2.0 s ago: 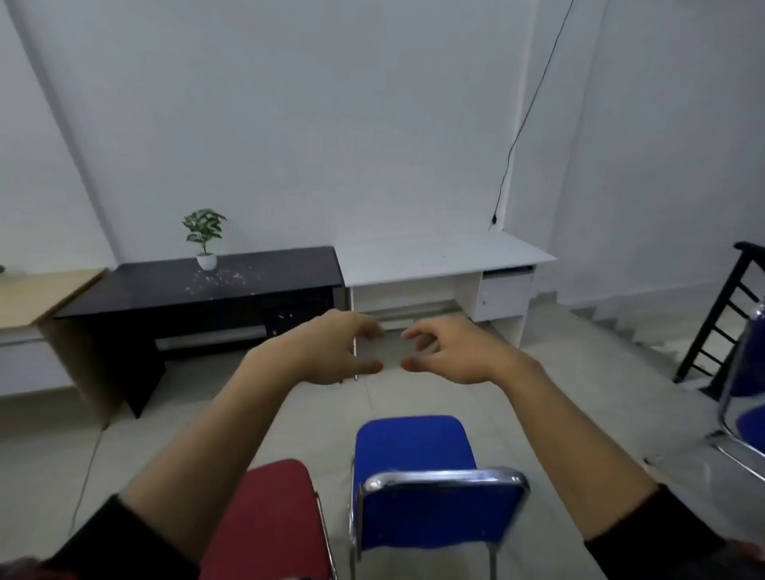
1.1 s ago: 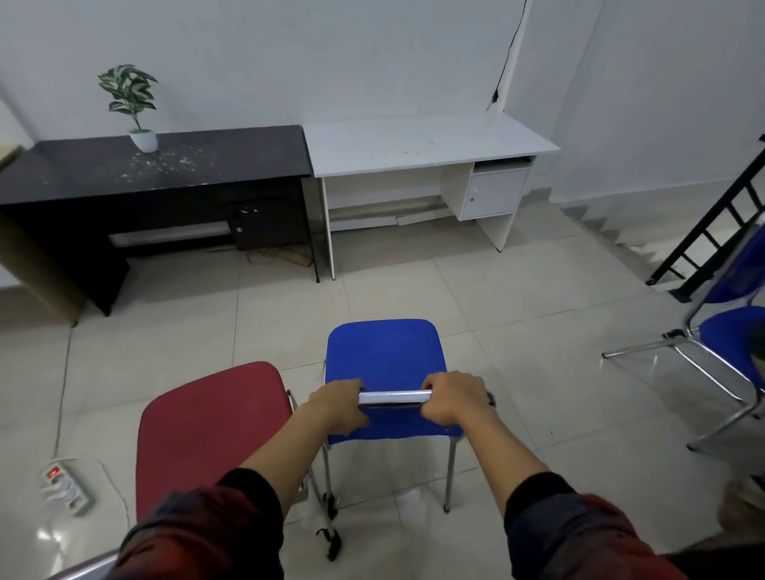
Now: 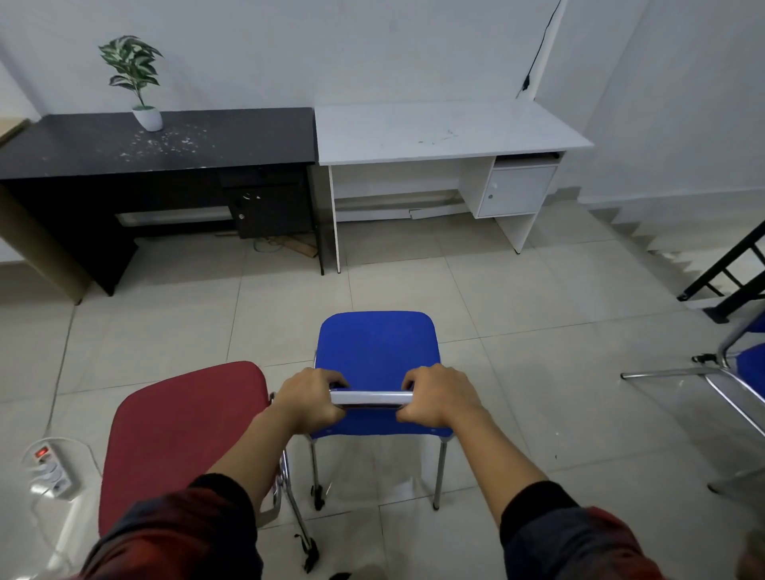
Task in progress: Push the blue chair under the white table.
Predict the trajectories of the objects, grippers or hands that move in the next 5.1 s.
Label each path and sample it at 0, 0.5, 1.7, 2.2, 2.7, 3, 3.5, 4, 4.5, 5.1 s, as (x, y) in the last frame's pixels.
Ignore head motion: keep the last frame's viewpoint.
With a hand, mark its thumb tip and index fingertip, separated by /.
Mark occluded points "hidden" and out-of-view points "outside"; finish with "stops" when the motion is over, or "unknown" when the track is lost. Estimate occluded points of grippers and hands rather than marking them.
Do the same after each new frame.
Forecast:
blue padded chair with chrome frame: (377, 375) (374, 352) (369, 320) (365, 307) (370, 298) (378, 289) (385, 274) (389, 255) (402, 253) (440, 257)
left hand: (339, 408)/(350, 391) (349, 384)/(358, 370) (344, 344)/(353, 337) (352, 331)/(357, 322) (363, 319)/(364, 311) (373, 314)/(374, 306) (384, 295)/(383, 287) (386, 275)/(385, 267) (392, 271)/(389, 264) (433, 279)/(430, 271)
right hand: (400, 410)/(404, 391) (405, 387)/(410, 369) (389, 356)/(412, 347) (380, 341)/(404, 339) (391, 331)/(409, 325) (402, 320)/(417, 314) (412, 303)/(423, 296) (415, 279)/(425, 274) (420, 277)/(431, 272) (451, 277)/(472, 277)

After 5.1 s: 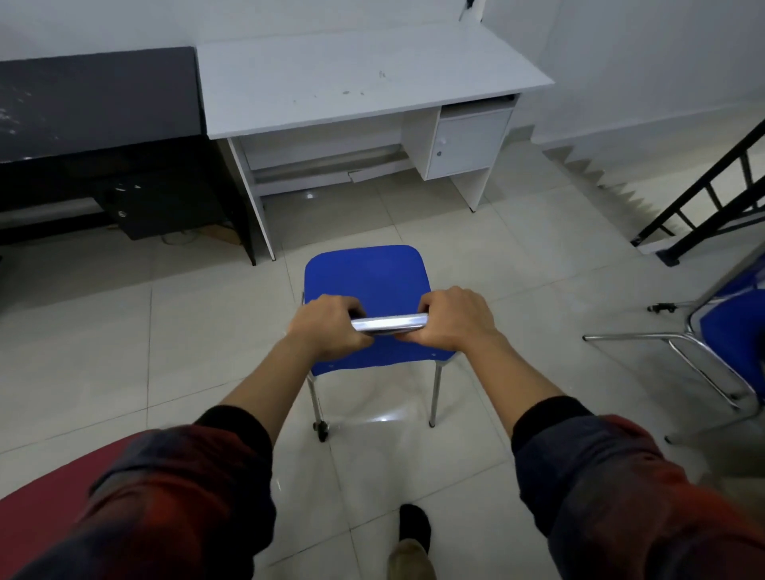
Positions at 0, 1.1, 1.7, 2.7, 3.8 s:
blue padded chair with chrome frame: (375, 309) (393, 262) (385, 228) (350, 187) (386, 168)
left hand: (369, 334)/(365, 318) (381, 283)/(370, 273) (366, 246)/(354, 239) (337, 194)/(318, 200) (379, 182)/(368, 176)
right hand: (394, 331)/(424, 321) (417, 278)/(429, 270) (398, 245)/(410, 242) (356, 206)/(371, 204) (407, 180)/(413, 178)

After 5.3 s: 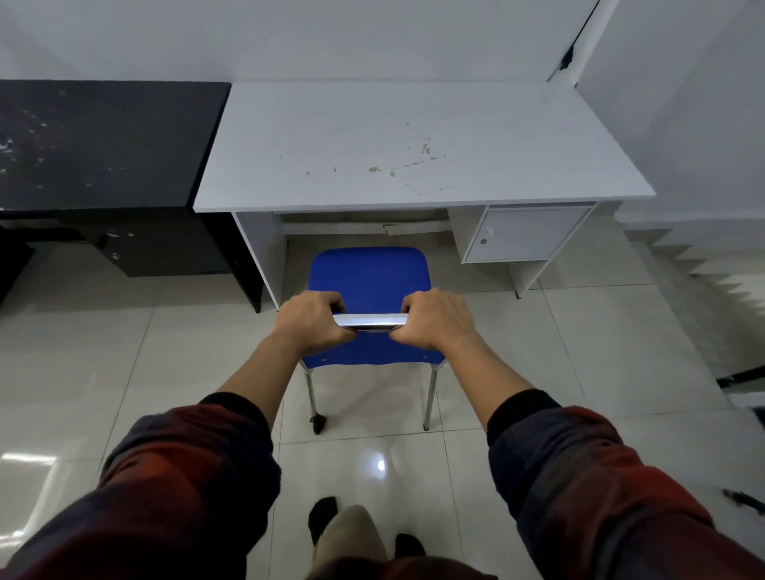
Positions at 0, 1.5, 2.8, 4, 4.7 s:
blue padded chair with chrome frame: (369, 309) (353, 256) (390, 239) (393, 230) (379, 221)
left hand: (355, 330)/(345, 317) (340, 278)/(333, 264) (372, 255)/(366, 241) (392, 248)/(388, 247) (365, 235)/(364, 234)
right hand: (391, 327)/(404, 317) (372, 277)/(385, 270) (407, 253)/(419, 247) (429, 245)/(435, 238) (401, 235)/(413, 229)

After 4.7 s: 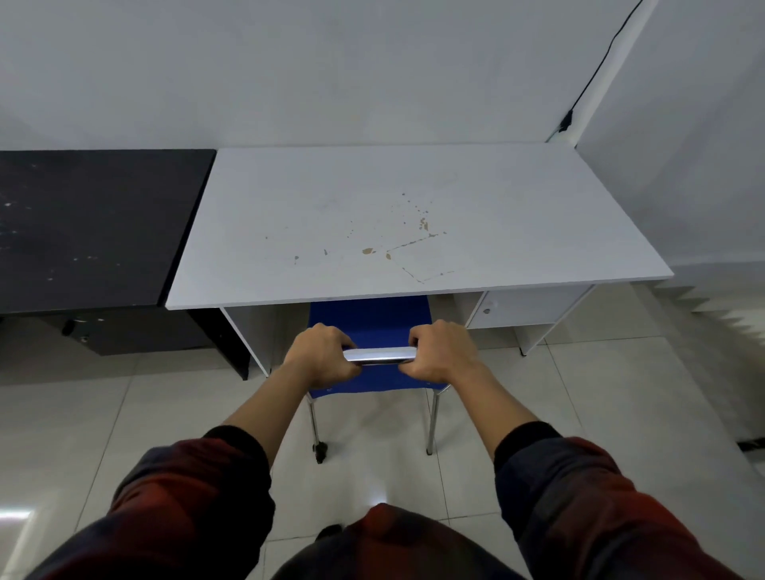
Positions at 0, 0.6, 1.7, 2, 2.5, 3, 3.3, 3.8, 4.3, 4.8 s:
blue padded chair with chrome frame: (375, 342) (366, 340) (370, 332) (369, 334) (373, 329) (373, 329) (373, 329) (376, 337) (385, 333) (378, 325)
left hand: (359, 363)/(358, 356) (332, 360)/(334, 343) (351, 333)/(351, 318) (353, 329)/(350, 316) (364, 323)/(357, 308) (355, 318)/(350, 307) (355, 319)/(349, 310) (336, 362)/(308, 310) (323, 400)/(305, 362) (264, 437)/(250, 398)
right hand: (401, 360)/(414, 349) (369, 355)/(393, 350) (395, 332)/(400, 320) (395, 327)/(407, 320) (402, 322)/(411, 313) (398, 319)/(408, 315) (396, 322)/(408, 317) (379, 340)/(407, 285) (334, 359)/(366, 309) (292, 416)/(312, 386)

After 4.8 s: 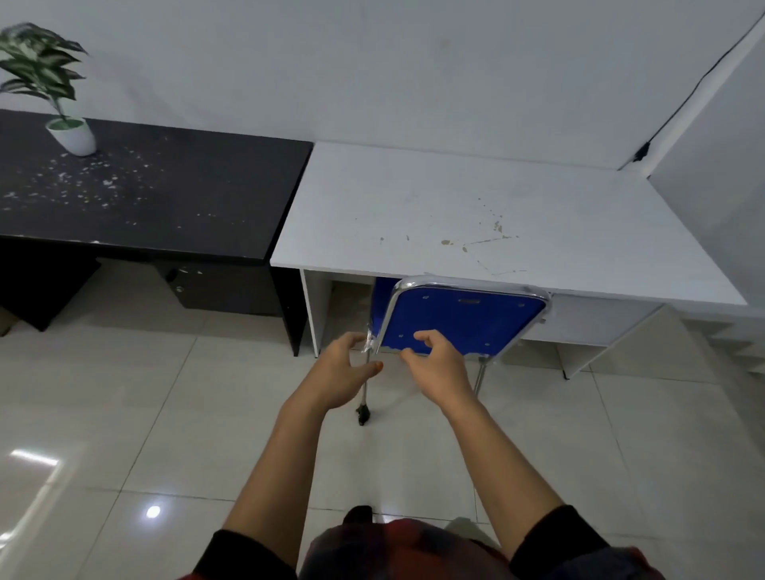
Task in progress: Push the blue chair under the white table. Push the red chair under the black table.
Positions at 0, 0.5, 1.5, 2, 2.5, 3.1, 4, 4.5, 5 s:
left hand: (380, 361)/(364, 331) (308, 500)/(291, 455) unknown
right hand: (403, 349)/(416, 331) (349, 451)/(356, 420) outside unknown

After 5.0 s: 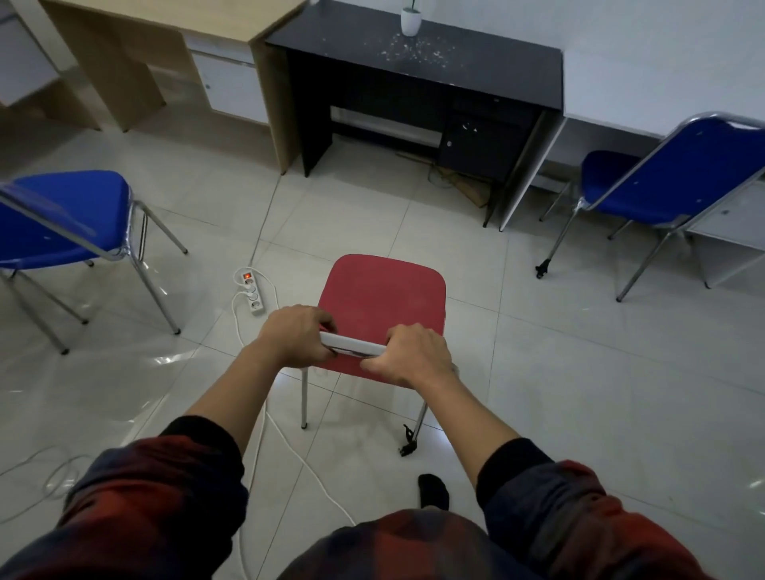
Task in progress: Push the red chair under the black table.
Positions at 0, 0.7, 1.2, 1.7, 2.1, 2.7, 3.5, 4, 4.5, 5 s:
red padded chair with chrome frame: (371, 326) (382, 316) (388, 310) (386, 309) (376, 300) (386, 290) (394, 281) (401, 280) (388, 271) (395, 263)
left hand: (337, 348)/(334, 334) (365, 338)/(356, 326) (373, 325)/(369, 314) (368, 324)/(364, 314) (350, 310)/(345, 298) (367, 292)/(369, 283) (393, 280)/(389, 272) (415, 284)/(408, 275) (382, 266)/(380, 259) (408, 251)/(398, 248)
right hand: (363, 359)/(389, 354) (390, 345)/(411, 338) (407, 335)/(426, 327) (400, 331)/(419, 325) (377, 316)/(399, 310) (400, 295)/(422, 290) (425, 282)/(444, 275) (441, 282)/(459, 272) (416, 266)/(436, 262) (429, 249)/(448, 246)

